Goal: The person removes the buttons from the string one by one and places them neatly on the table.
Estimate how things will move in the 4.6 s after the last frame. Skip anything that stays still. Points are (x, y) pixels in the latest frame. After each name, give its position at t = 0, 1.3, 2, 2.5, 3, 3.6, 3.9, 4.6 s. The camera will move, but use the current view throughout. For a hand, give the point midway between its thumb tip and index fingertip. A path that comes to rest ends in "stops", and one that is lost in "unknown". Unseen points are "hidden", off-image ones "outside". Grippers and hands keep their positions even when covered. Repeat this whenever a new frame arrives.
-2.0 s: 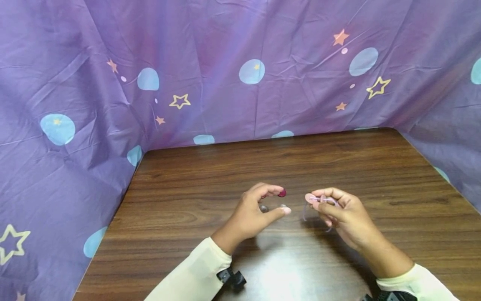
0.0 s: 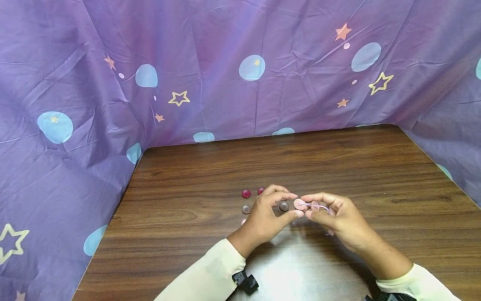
light pink button: (300, 204) (299, 205) (300, 205) (299, 205) (296, 205) (287, 206) (281, 207) (272, 208)
light pink button: (315, 206) (320, 202) (329, 206) (332, 206) (334, 204) stops
lavender string: (322, 207) (315, 203) (318, 205) (317, 203) (317, 200) (315, 198) (315, 197) (320, 196)
left hand: (304, 204) (304, 206) (305, 206) (304, 205) (302, 206) (293, 207) (288, 207) (278, 209)
right hand: (308, 205) (312, 202) (310, 204) (312, 203) (316, 199) (318, 197) stops

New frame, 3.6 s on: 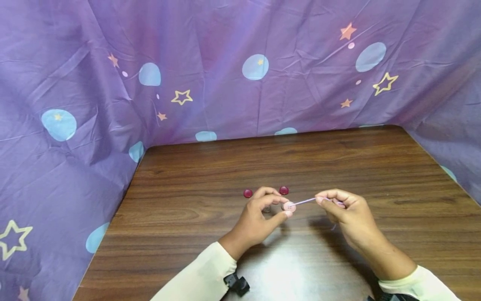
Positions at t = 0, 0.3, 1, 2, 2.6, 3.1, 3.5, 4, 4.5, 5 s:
light pink button: (289, 207) (284, 207) (274, 208) (264, 217) (265, 221) stops
light pink button: (339, 204) (339, 204) (340, 204) hidden hidden hidden (331, 199) stops
lavender string: (317, 198) (317, 198) (322, 197) (323, 198) (323, 197) (324, 197) (323, 203) (328, 209) (327, 209) (320, 205)
left hand: (296, 207) (290, 207) (280, 209) (271, 218) stops
right hand: (321, 198) (321, 197) (323, 197) (324, 197) (324, 198) (323, 197) (324, 196) (328, 194) (329, 190) (327, 194)

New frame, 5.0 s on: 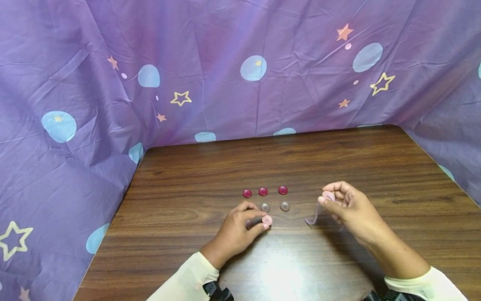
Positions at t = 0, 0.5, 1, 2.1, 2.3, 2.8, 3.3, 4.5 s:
light pink button: (328, 196) (324, 199) (323, 199) stops
right hand: (325, 194) (320, 199) stops

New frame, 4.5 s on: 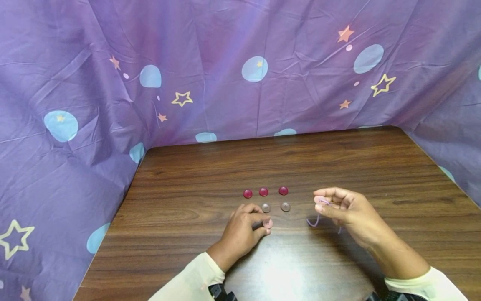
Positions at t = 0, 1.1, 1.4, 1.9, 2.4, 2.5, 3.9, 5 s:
light pink button: (321, 201) (314, 201) (314, 201) (312, 201) (312, 201) (312, 201) (309, 204) (308, 204)
left hand: (277, 222) (282, 214) (285, 210) (293, 205) (304, 201) (305, 200) (316, 203) (316, 203)

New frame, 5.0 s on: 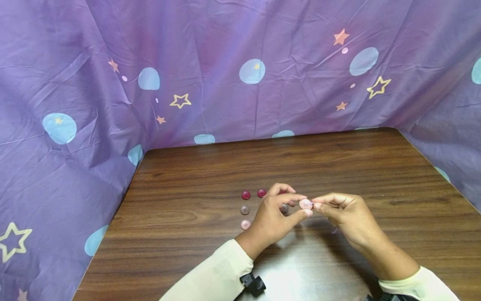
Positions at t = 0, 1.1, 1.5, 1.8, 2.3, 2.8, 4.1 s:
light pink button: (305, 204) (300, 206) (297, 205) (296, 206) (293, 207) (287, 209) (286, 222)
lavender string: (313, 203) (319, 196) (324, 192) (328, 189) (333, 186) (341, 180) (340, 180)
left hand: (313, 204) (308, 206) (306, 206) (305, 206) (302, 207) (295, 208) (293, 220)
right hand: (316, 203) (326, 193) (332, 188) (337, 186) (343, 182) (349, 179) (348, 179)

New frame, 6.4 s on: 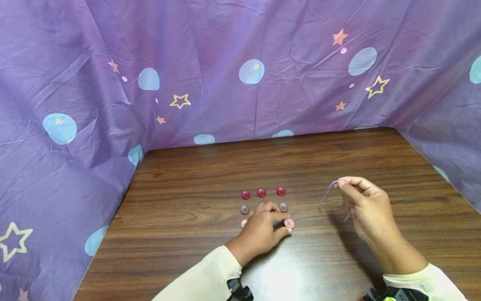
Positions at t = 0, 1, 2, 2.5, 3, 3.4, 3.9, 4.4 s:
left hand: (296, 221) (295, 223) (295, 223) (295, 222) (294, 222) (295, 221) (295, 219) (285, 214)

